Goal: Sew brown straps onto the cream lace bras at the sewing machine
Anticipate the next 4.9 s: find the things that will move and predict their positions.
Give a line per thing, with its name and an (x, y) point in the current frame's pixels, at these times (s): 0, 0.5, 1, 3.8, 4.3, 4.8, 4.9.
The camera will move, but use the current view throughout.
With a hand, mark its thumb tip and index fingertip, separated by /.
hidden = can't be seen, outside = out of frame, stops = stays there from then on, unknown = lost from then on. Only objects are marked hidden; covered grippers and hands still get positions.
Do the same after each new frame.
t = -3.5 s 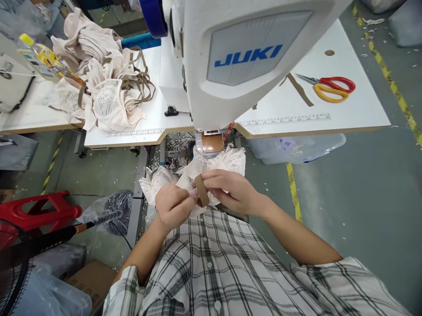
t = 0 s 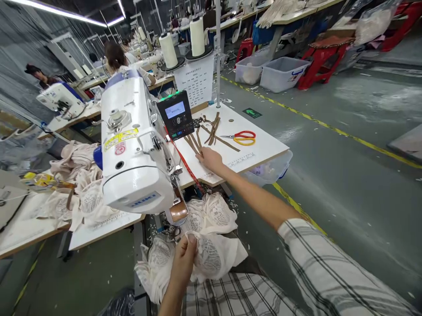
cream lace bra: (210, 239) (201, 252) (185, 253) (188, 234) (187, 232) stops
left hand: (193, 236)/(195, 248) (176, 241)/(177, 258) (186, 260)/(184, 278) (177, 218)/(182, 214) (176, 218)/(182, 217) (176, 219)/(181, 214) (177, 219)/(181, 214)

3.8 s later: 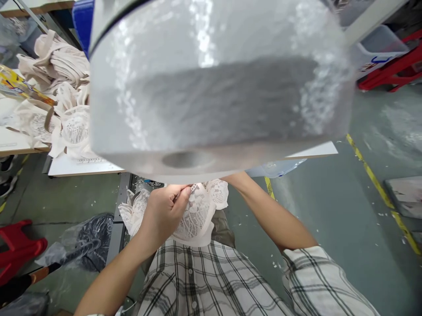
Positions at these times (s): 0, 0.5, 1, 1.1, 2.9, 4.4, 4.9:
cream lace bra: (198, 211) (198, 209) (201, 209) (202, 208) (206, 202) (207, 200) (199, 201)
left hand: (189, 189)/(194, 184) (188, 188)/(192, 187) (188, 189)/(192, 184) (189, 190)/(192, 183) (199, 204)/(199, 184) (196, 197)/(197, 179) (186, 196)/(179, 179)

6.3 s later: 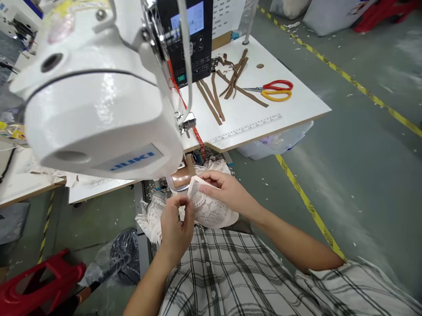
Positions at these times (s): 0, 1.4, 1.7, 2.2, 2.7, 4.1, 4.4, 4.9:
cream lace bra: (210, 200) (210, 201) (208, 203) (209, 202) (214, 219) (194, 201) (183, 215) (179, 223)
brown strap: (191, 165) (209, 225) (208, 231) (207, 229) (199, 213) hidden hidden (170, 258)
red and yellow scissors: (272, 90) (272, 90) (272, 90) (272, 90) (272, 90) (266, 98) (277, 108) (264, 209)
left hand: (188, 204)/(187, 198) (206, 227)/(209, 242) (205, 230)/(207, 247) (205, 230)/(207, 242) (191, 219)/(187, 212) (135, 208)/(138, 208) (142, 217)/(147, 214) (160, 233)/(161, 232)
right hand: (199, 187)/(196, 183) (220, 223)/(210, 225) (218, 230)/(213, 238) (217, 230)/(211, 231) (209, 226)/(206, 224) (276, 92)/(275, 82) (271, 110)/(284, 103) (253, 229)/(238, 200)

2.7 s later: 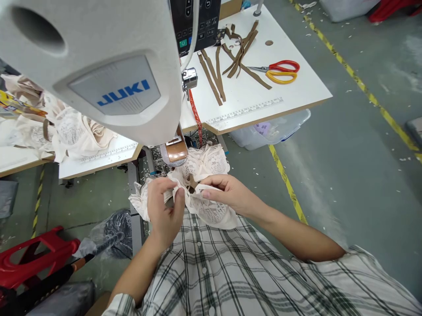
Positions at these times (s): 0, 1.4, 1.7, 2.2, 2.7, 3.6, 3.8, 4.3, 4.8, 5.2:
cream lace bra: (206, 189) (187, 174) (175, 185) (170, 191) (176, 185) (178, 180) (176, 178) (180, 175) stops
brown strap: (191, 183) hidden hidden (161, 223) hidden hidden hidden hidden hidden hidden
red and yellow scissors: (278, 71) (272, 75) (277, 90) (249, 190) (200, 201) (198, 199) (193, 198) stops
left hand: (182, 189)/(180, 182) (126, 178)/(130, 180) (134, 185)/(139, 184) (151, 201)/(153, 201) (163, 204)/(164, 198) (164, 199)/(163, 195) (166, 198)/(165, 194) (169, 195)/(169, 194) (166, 194)/(166, 192) (166, 194)/(166, 190)
right hand: (200, 194)/(197, 194) (280, 69)/(281, 57) (272, 88)/(286, 82) (241, 200)/(230, 174) (202, 220)/(184, 193) (192, 203)/(182, 182) (189, 204)/(179, 181) (188, 205)/(180, 183) (190, 203)/(183, 183) (187, 202)/(178, 182)

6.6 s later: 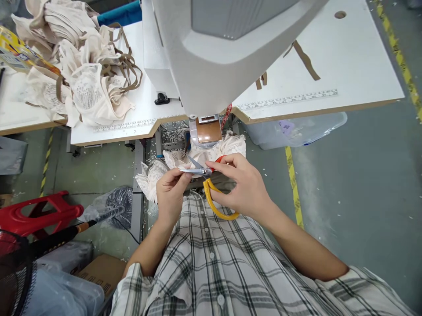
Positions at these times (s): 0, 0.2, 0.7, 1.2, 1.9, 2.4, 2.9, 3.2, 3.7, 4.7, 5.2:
cream lace bra: (206, 154) (207, 153) (207, 155) (207, 158) (202, 163) (204, 157) (214, 154) (223, 152) (223, 151) (222, 149) (211, 159)
red and yellow scissors: (216, 182) (212, 180) (215, 184) (251, 173) (303, 74) stops
black thread snips on red cord: hidden hidden hidden hidden hidden hidden (291, 150) (213, 171) (202, 165) (201, 164) (257, 158)
left hand: (190, 173)/(189, 168) (191, 172)/(191, 168) (193, 175)/(192, 172) (184, 171)/(183, 170) (165, 163)/(166, 166) (170, 155)/(170, 157) (181, 156)/(182, 156) (188, 156)/(188, 155) (187, 156)/(188, 154) (190, 164)/(193, 159) (180, 157)/(181, 158)
right hand: (211, 186)/(205, 163) (209, 185)/(204, 163) (211, 189)/(206, 166) (243, 172)/(240, 153) (233, 117)/(227, 121) unknown

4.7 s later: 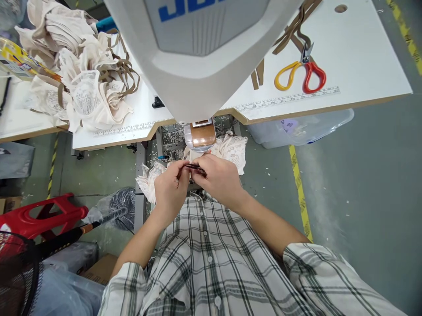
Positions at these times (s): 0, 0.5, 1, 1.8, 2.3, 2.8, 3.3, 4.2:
cream lace bra: (216, 154) (206, 163) (205, 164) (202, 162) (209, 159) (203, 163) (210, 162) (214, 190)
black thread snips on red cord: (196, 169) (248, 164) (245, 163) (209, 168) (191, 170) (213, 170) hidden hidden
left hand: (184, 168)/(188, 164) (175, 162)/(176, 163) (175, 165)/(177, 166) (176, 162)/(178, 164) (181, 163)/(184, 165) (179, 162)/(180, 164) (205, 184)/(209, 192) (226, 193)/(211, 200)
right hand: (193, 167)/(192, 169) (230, 167)/(235, 171) (236, 161)/(240, 158) (201, 171)/(206, 174) (190, 173)/(187, 171) (204, 169)/(208, 174) (203, 196)/(199, 180) (233, 160)/(229, 167)

